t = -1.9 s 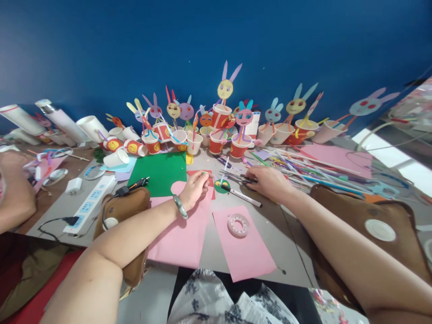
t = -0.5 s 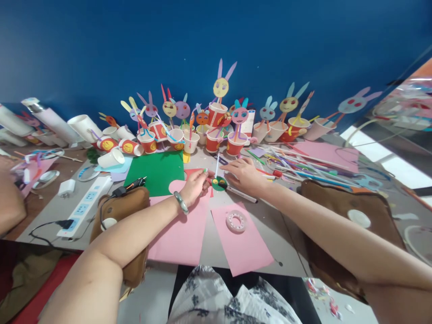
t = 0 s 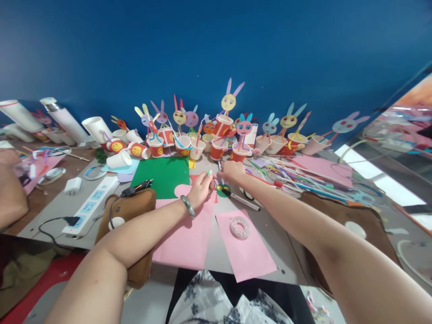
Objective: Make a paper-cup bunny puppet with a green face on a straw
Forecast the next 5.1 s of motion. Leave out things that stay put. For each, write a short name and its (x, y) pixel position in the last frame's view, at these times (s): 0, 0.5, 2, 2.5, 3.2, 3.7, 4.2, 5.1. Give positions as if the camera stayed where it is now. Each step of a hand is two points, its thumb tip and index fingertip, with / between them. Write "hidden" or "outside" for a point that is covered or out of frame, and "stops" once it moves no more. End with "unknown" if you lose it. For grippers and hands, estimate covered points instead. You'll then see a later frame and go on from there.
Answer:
bundle of green and white straws: (209, 176) (214, 179) (215, 182) (217, 187) (217, 190) (218, 190) (217, 189) (219, 198)
short white straw: (220, 167) (216, 175) (223, 180) (225, 181) (226, 181) (226, 181) hidden hidden
left hand: (214, 172)/(215, 178) (219, 168)/(222, 170) (221, 170)/(225, 169) (227, 173)/(226, 176) (227, 176)/(228, 178) (227, 177)/(228, 178) (227, 176)/(228, 181) (231, 183)/(232, 188)
right hand: (220, 171)/(224, 171) (220, 181)/(224, 189) (215, 187)/(222, 202) (216, 189)/(218, 203) (219, 188)/(223, 204) (220, 186)/(225, 204) (226, 178)/(225, 172) (225, 181)/(220, 180)

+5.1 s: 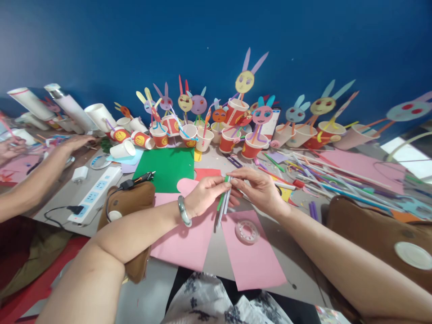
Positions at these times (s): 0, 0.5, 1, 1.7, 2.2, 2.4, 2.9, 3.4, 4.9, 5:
bundle of green and white straws: (223, 198) (224, 201) (226, 201) (224, 204) (223, 200) (222, 199) (222, 197) (221, 199) (211, 188) (211, 188)
left hand: (238, 183)/(240, 188) (240, 188)/(239, 194) (243, 191)/(239, 198) (241, 193)/(238, 202) (239, 188)/(237, 197) (238, 187)/(235, 195) (238, 185)/(233, 194) (236, 184)/(231, 194) (222, 172)/(222, 181) (222, 173)/(223, 181)
right hand: (231, 180)/(225, 177) (232, 180)/(231, 184) (230, 186)/(236, 189) (231, 184)/(235, 190) (234, 175)/(232, 184) (233, 182)/(229, 184) (230, 182)/(225, 177) (233, 181)/(222, 177) (248, 228)/(246, 220) (247, 229)/(247, 221)

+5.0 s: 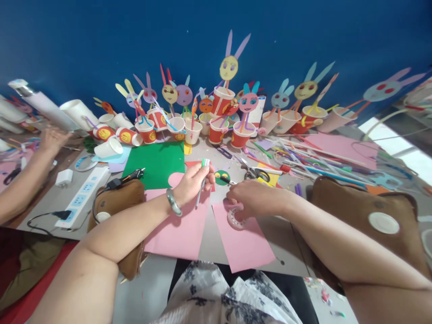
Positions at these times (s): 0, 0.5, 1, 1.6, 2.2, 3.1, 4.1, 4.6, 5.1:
bundle of green and white straws: (202, 180) (205, 181) (207, 179) (209, 175) (203, 178) (200, 174) stops
roll of clear tape: (236, 217) (230, 188) (230, 183) (232, 186) (243, 184) (228, 171) (226, 171) (227, 173) (239, 186)
left hand: (211, 164)/(212, 172) (220, 171)/(222, 180) (218, 171)/(222, 178) (220, 170)/(226, 177) (214, 167)/(218, 170) (214, 161)/(211, 170) (221, 169)/(209, 180) stops
right hand: (239, 216)/(239, 209) (235, 184)/(233, 182) (231, 179)/(232, 175) (230, 182)/(229, 171) (232, 179)/(233, 169) (231, 166)/(228, 166) (227, 170)/(224, 168) (231, 166)/(227, 170) (238, 186)/(219, 179)

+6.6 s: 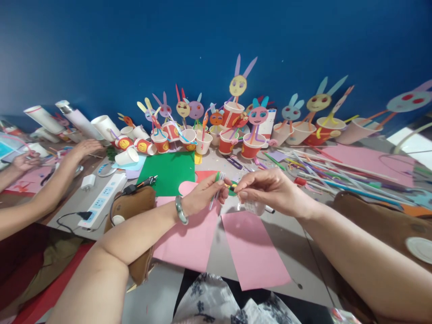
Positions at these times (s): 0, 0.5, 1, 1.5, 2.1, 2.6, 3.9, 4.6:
roll of clear tape: (252, 205) (249, 205) (247, 205) (246, 206) (246, 206) stops
left hand: (228, 180)/(229, 185) (232, 185)/(224, 193) (233, 188)/(228, 195) (231, 189)/(228, 198) (226, 179)/(223, 197) (224, 178)/(222, 197) (225, 181)/(221, 201) (225, 178)/(230, 175)
right hand: (237, 194)/(234, 193) (227, 184)/(234, 189) (225, 182)/(236, 189) (225, 182)/(237, 191) (224, 184)/(234, 190) (223, 185)/(233, 189) (224, 190)/(225, 186) (224, 187)/(226, 189)

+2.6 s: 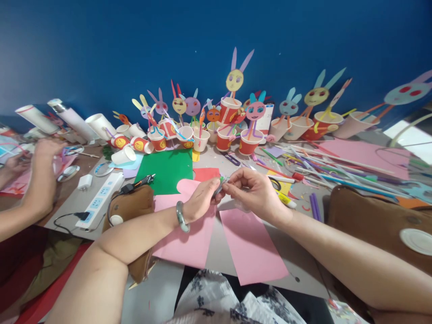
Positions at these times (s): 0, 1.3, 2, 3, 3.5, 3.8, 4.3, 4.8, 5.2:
bundle of green and white straws: (219, 187) (218, 191) (218, 191) (221, 195) (221, 200) (220, 200) (218, 196) (216, 198) (216, 195)
roll of clear tape: (243, 203) (242, 205) (242, 205) (248, 202) (247, 201) (247, 200) (250, 196) (247, 182) (246, 180)
left hand: (221, 175)/(220, 194) (223, 178)/(219, 198) (223, 175)/(228, 171) (233, 192)/(228, 191) (236, 195)/(230, 193) (233, 189)/(229, 191) (230, 182)/(226, 186) (229, 182)/(225, 188) (226, 178)/(222, 183)
right hand: (220, 182)/(230, 186) (221, 187)/(222, 183) (221, 184)/(223, 186) (223, 184)/(231, 191) (223, 183)/(229, 187) (222, 181)/(225, 183) (226, 186)/(233, 186) (233, 187)/(239, 183) (234, 180)/(238, 177)

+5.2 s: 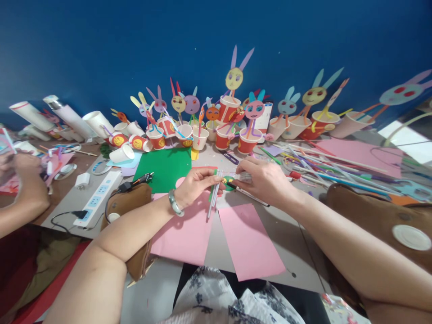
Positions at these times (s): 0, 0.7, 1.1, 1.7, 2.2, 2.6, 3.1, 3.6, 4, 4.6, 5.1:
left hand: (225, 176)/(221, 182) (223, 179)/(222, 183) (223, 178)/(220, 182) (223, 174)/(223, 176) (223, 177)/(222, 182) (225, 178)/(220, 184) (221, 173)/(215, 173) (222, 176)/(216, 179) (223, 182)/(216, 178) (223, 189)/(220, 185) (227, 181)/(220, 179)
right hand: (233, 179)/(237, 175) (232, 194)/(234, 192) (227, 182)/(227, 185) (227, 175)/(225, 177) (225, 176)/(232, 181) (225, 175)/(229, 179) (226, 176)/(223, 166) (227, 179)/(222, 175) (225, 180)/(224, 180) (224, 185)/(222, 186) (224, 179)/(227, 183)

